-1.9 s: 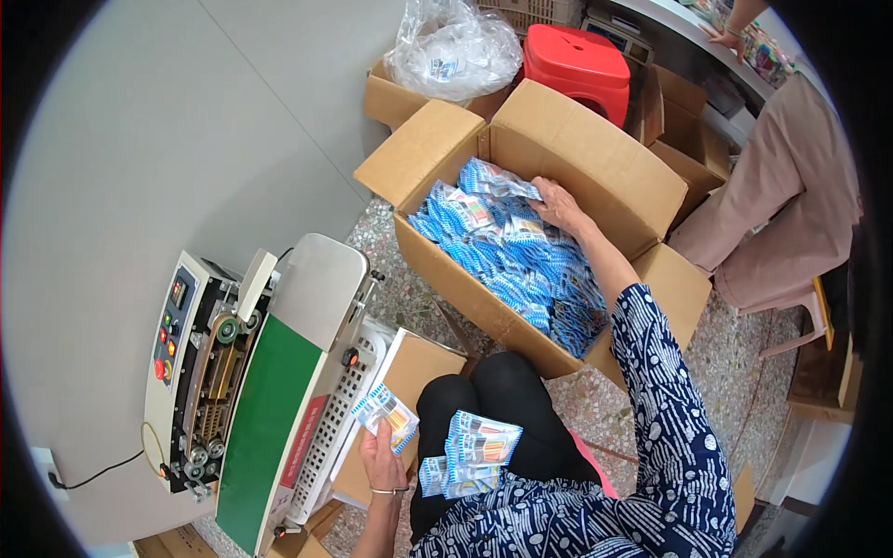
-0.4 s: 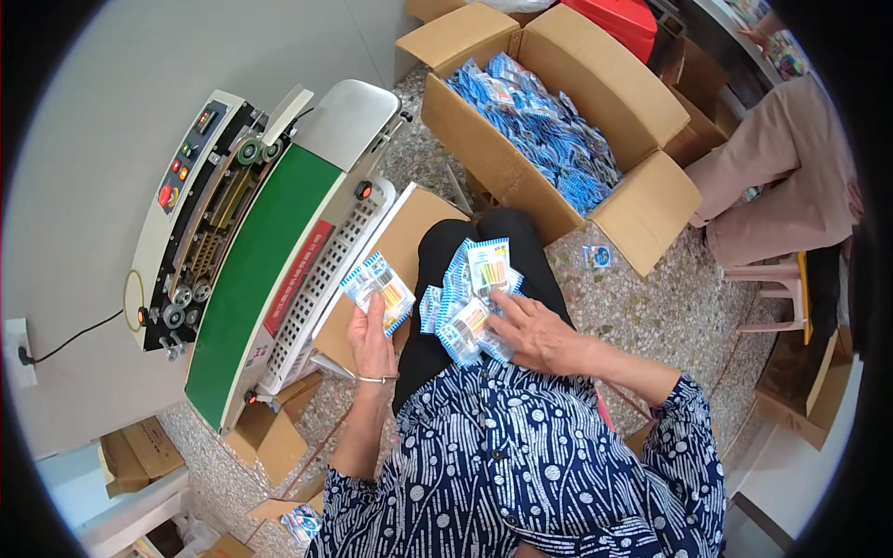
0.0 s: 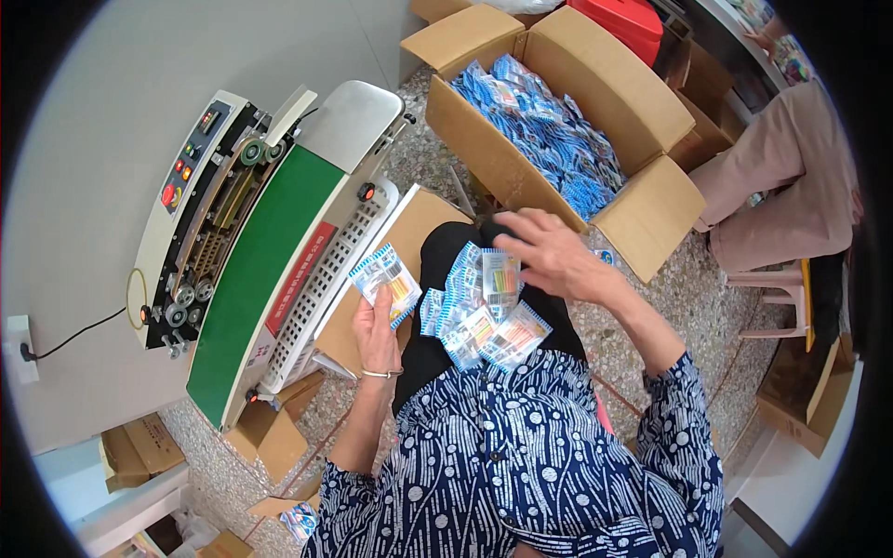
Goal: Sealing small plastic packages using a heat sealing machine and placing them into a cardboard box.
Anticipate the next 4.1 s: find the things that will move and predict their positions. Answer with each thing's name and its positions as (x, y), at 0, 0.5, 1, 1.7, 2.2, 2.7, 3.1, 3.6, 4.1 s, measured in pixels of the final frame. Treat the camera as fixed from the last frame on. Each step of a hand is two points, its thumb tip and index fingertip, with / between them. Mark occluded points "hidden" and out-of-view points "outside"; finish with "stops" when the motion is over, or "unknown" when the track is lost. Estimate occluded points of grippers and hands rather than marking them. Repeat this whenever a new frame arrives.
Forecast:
blue-edged clear plastic packet: (386, 283) (388, 275) (418, 235) (401, 236) (401, 226) (386, 231) (402, 216) (324, 242) (350, 269)
blue-edged clear plastic packet: (501, 276) (514, 282) (466, 244) (431, 256) (435, 237) (429, 253) (428, 258) (376, 158) (314, 127)
left hand: (382, 287)/(389, 274) (388, 281)/(388, 262) (439, 257)/(419, 226) (418, 251)/(399, 231) (416, 236)/(400, 221) (399, 238)/(384, 215) (404, 224)/(390, 207) (320, 237)/(303, 227) (346, 263)/(333, 254)
right hand: (523, 272)/(503, 247) (535, 274)/(525, 264) (466, 258)/(461, 245) (428, 233)/(427, 230) (436, 248)/(427, 240) (438, 255)/(432, 253) (430, 263)/(427, 262) (385, 163)/(383, 167) (319, 128)/(323, 133)

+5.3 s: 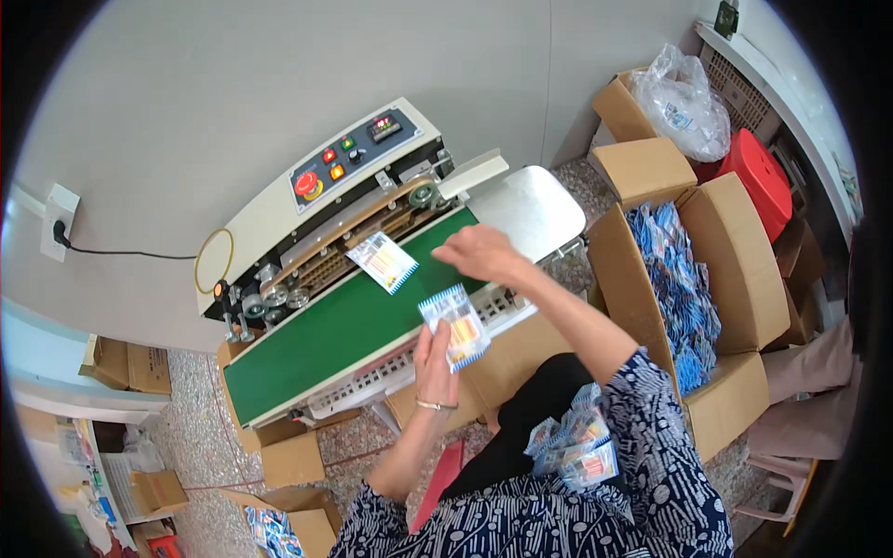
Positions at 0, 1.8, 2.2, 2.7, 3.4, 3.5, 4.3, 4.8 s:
blue-edged clear plastic packet: (455, 326) (392, 258) (392, 258) (392, 258) (392, 258) hidden hidden hidden
blue-edged clear plastic packet: (540, 437) (540, 437) (540, 437) (547, 427) (555, 354) (541, 336) (452, 213) (381, 428)
left hand: (444, 324)/(445, 307) (483, 361)/(482, 345) (524, 427)/(527, 413) (522, 410)/(522, 403) (523, 332)/(511, 305) (510, 324)/(491, 293) (485, 369)/(466, 342) (515, 395)/(512, 377)
right hand: (437, 257)/(456, 258) (434, 246)/(451, 244) (630, 340)/(622, 341) (578, 404)/(580, 382) (533, 349)/(526, 348) (526, 329)/(520, 328) (448, 228)/(452, 219) (503, 265)/(524, 259)

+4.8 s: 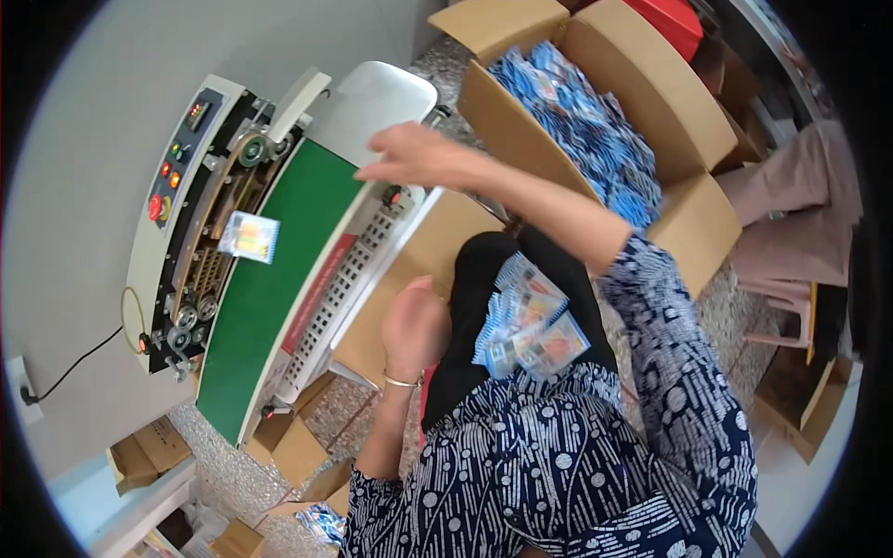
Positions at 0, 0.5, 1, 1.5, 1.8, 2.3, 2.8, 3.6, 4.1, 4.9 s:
blue-edged clear plastic packet: (532, 287) (532, 287) (535, 297) (528, 227) (509, 187) (339, 134) (304, 144) (243, 253) stops
blue-edged clear plastic packet: hidden hidden hidden (536, 311) (530, 314) (469, 308) (422, 316) (330, 256) (276, 139) (197, 377)
left hand: (439, 305)/(428, 287) (505, 271)/(498, 261) (515, 270)/(511, 261) (502, 237)/(492, 228) (527, 313)/(514, 297) (441, 307)/(444, 294) (406, 315)/(409, 306) (342, 256)/(342, 249) (358, 266)/(334, 245) (427, 304)/(417, 284)
right hand: (361, 180)/(387, 164) (554, 255)/(551, 245) (539, 281)/(538, 264) (531, 244)/(527, 246) (510, 202)/(501, 200) (343, 146)/(351, 150) (311, 157)/(320, 157) (345, 227)/(357, 225) (324, 146)/(333, 150) (285, 215)/(308, 179)

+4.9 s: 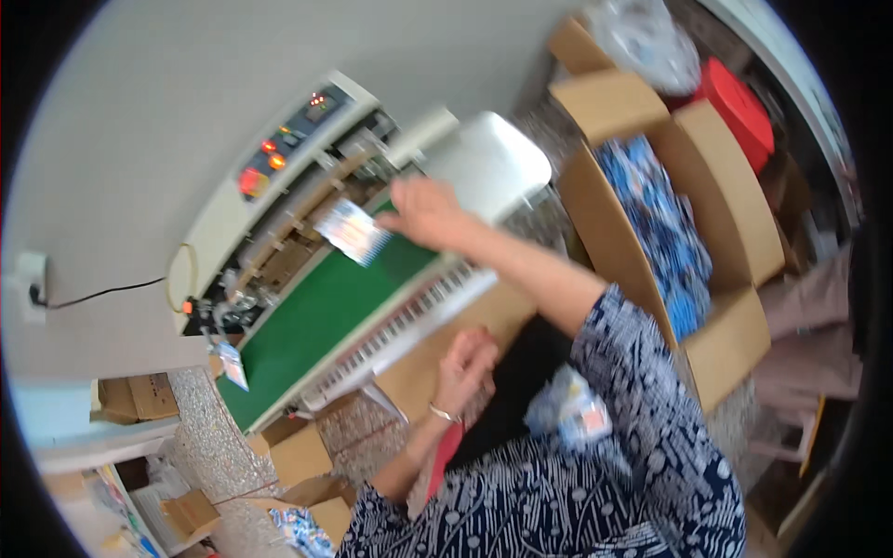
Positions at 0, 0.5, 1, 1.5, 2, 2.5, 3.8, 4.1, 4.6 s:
blue-edged clear plastic packet: (566, 390) (570, 388) (593, 339) (484, 175) (397, 173) (224, 376) (224, 376) (224, 376) hidden
blue-edged clear plastic packet: hidden hidden (546, 406) (546, 406) (546, 406) (541, 398) (418, 160) (400, 181) (334, 233)
left hand: (487, 351)/(482, 330) (549, 376)/(545, 366) (554, 337)/(548, 313) (533, 403)/(530, 394) (534, 401)/(532, 391) (523, 401)/(522, 391) (546, 399)/(543, 383) stops
right hand: (376, 228)/(405, 200) (601, 339)/(605, 333) (579, 348)/(572, 341) (477, 187)/(477, 189) (406, 183)/(416, 184) (416, 241)/(448, 225) (425, 172)/(430, 176) (402, 190)/(412, 192) (401, 182)/(409, 177)

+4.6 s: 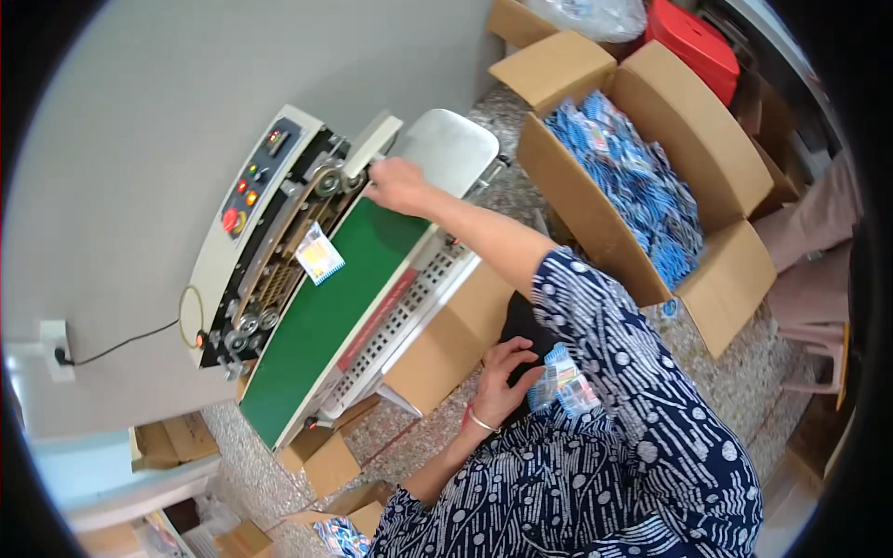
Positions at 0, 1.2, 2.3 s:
blue-edged clear plastic packet: (579, 396) (596, 401) (605, 380)
left hand: (539, 373)/(533, 359) (537, 381)/(529, 360) (590, 374)/(585, 347)
right hand: (368, 194)/(376, 188) (600, 392)/(604, 367) (608, 379)/(598, 355)

